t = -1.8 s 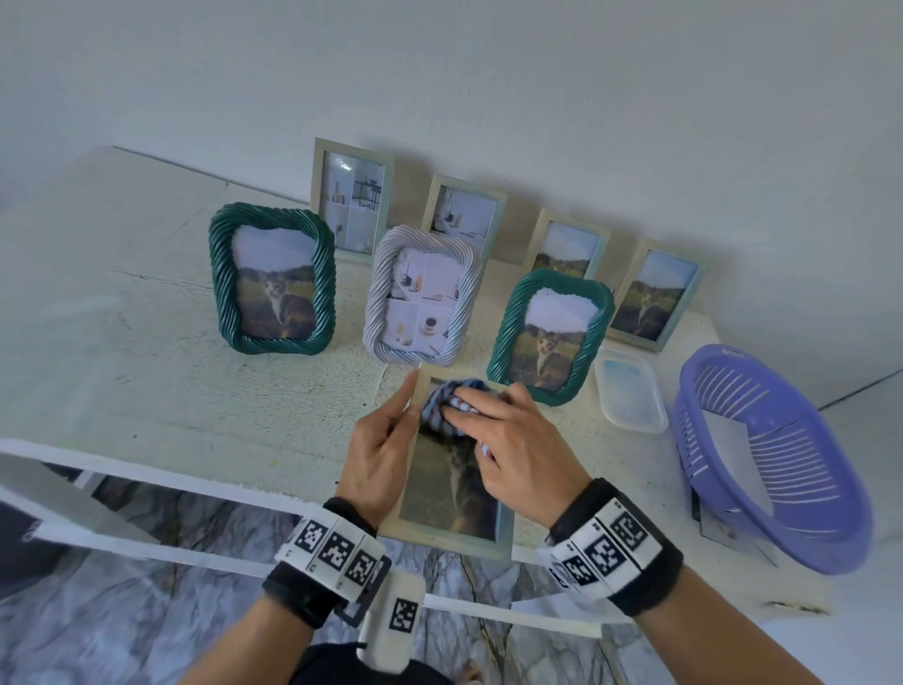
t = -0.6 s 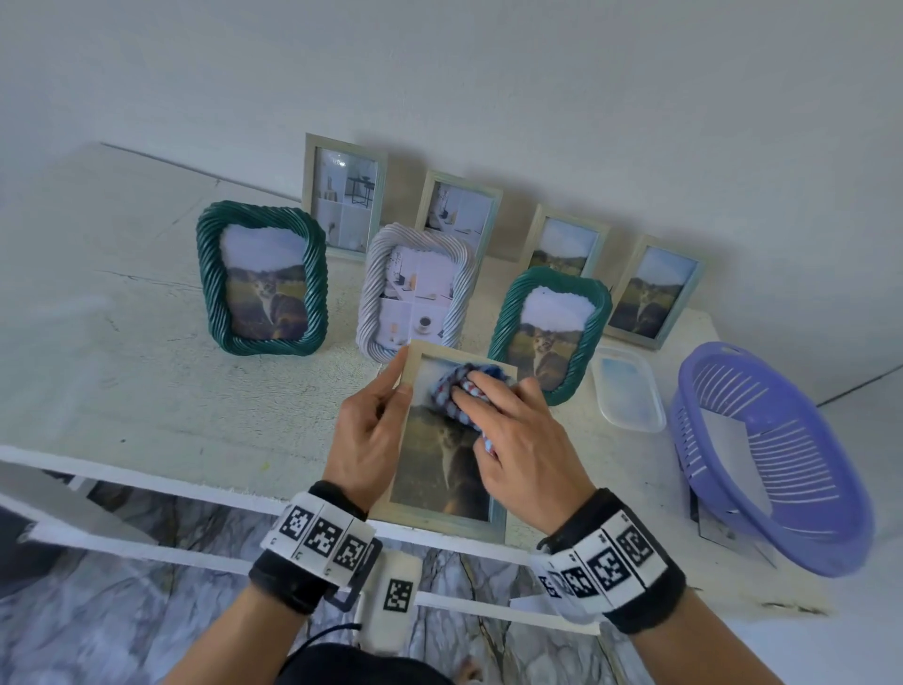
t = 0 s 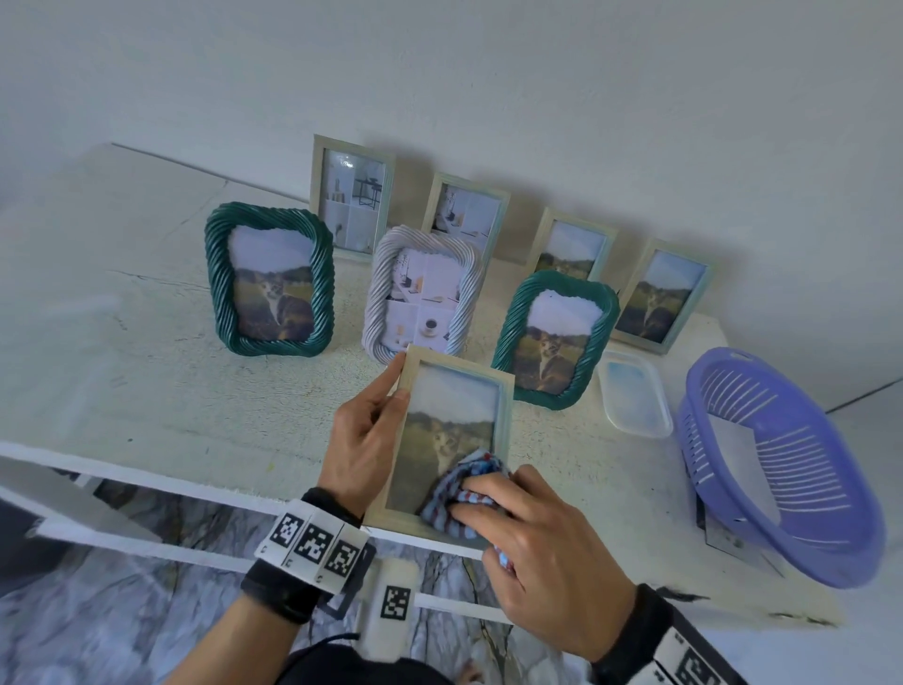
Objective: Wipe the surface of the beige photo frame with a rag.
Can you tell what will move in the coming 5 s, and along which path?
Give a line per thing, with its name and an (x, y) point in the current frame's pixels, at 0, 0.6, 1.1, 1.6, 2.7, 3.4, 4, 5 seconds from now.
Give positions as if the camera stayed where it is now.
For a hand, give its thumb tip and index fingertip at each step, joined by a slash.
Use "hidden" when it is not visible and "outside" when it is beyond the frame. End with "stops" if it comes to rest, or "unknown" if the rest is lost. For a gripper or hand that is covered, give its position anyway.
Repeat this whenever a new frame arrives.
beige photo frame with cat picture: (443, 446) (436, 427) (436, 421) (477, 435) (528, 470) (498, 411) (200, 38) (207, 162)
blue checkered rag: (460, 490) (624, 402) (619, 374) (635, 387) stops
left hand: (401, 393)/(402, 352) (391, 380)/(392, 338) (392, 375)/(391, 332) (437, 383)/(432, 372) (486, 401)/(486, 401) (414, 308)/(462, 345) outside (160, 91)/(203, 143)
right hand: (494, 547)/(458, 523) (626, 414)/(619, 392) (619, 393)/(631, 363) (541, 430)/(491, 425) (582, 442)/(530, 460) (570, 370)/(556, 356) outside (283, 127)/(260, 115)

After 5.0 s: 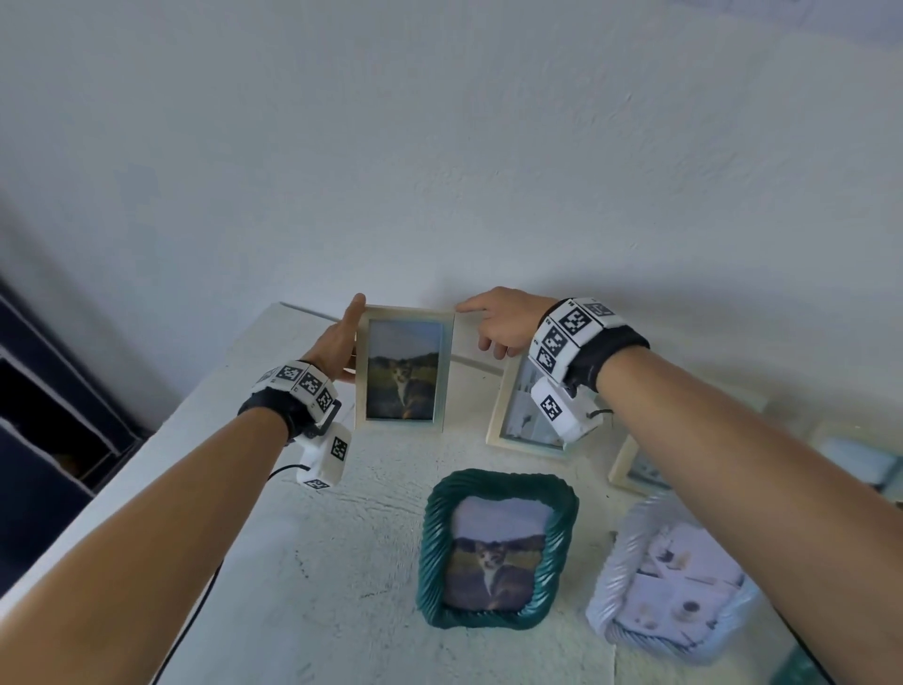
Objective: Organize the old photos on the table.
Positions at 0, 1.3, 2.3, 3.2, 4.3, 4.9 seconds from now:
beige photo frame with cat picture: (404, 369) (758, 596) stops
left hand: (361, 292)/(390, 333) outside outside outside outside outside
right hand: (487, 325)/(454, 303) outside outside outside outside outside

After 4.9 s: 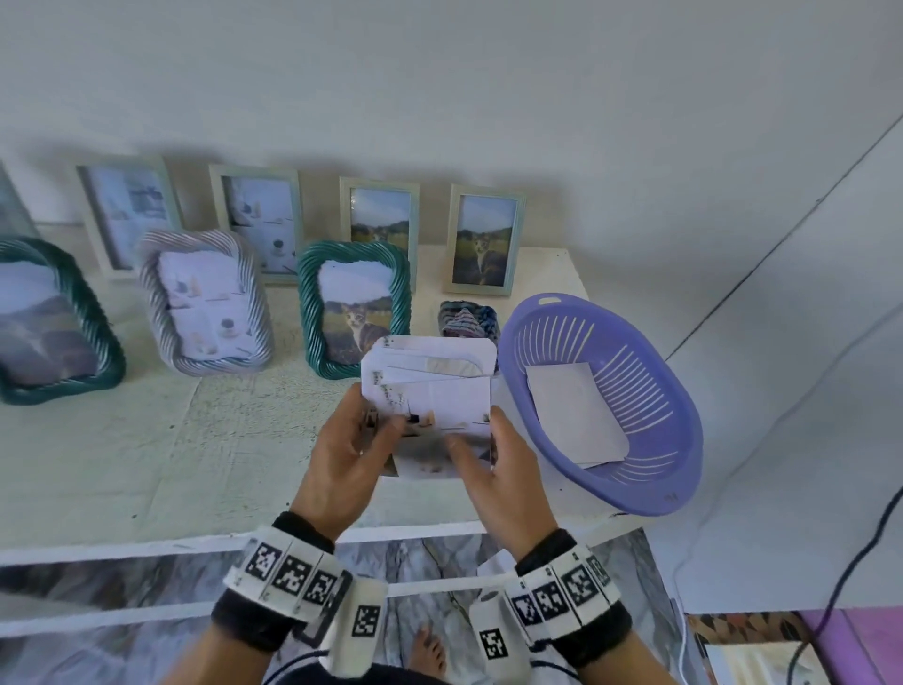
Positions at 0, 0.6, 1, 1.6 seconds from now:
stack of old photos: (429, 403) (432, 427) (554, 358) (579, 401)
left hand: (402, 414)/(402, 383) (423, 446)/(408, 413) (469, 391)/(477, 389) (536, 414)/(525, 412)
right hand: (452, 435)/(461, 421) (452, 449)/(453, 434) (584, 379)/(583, 351) (590, 401)/(596, 388)

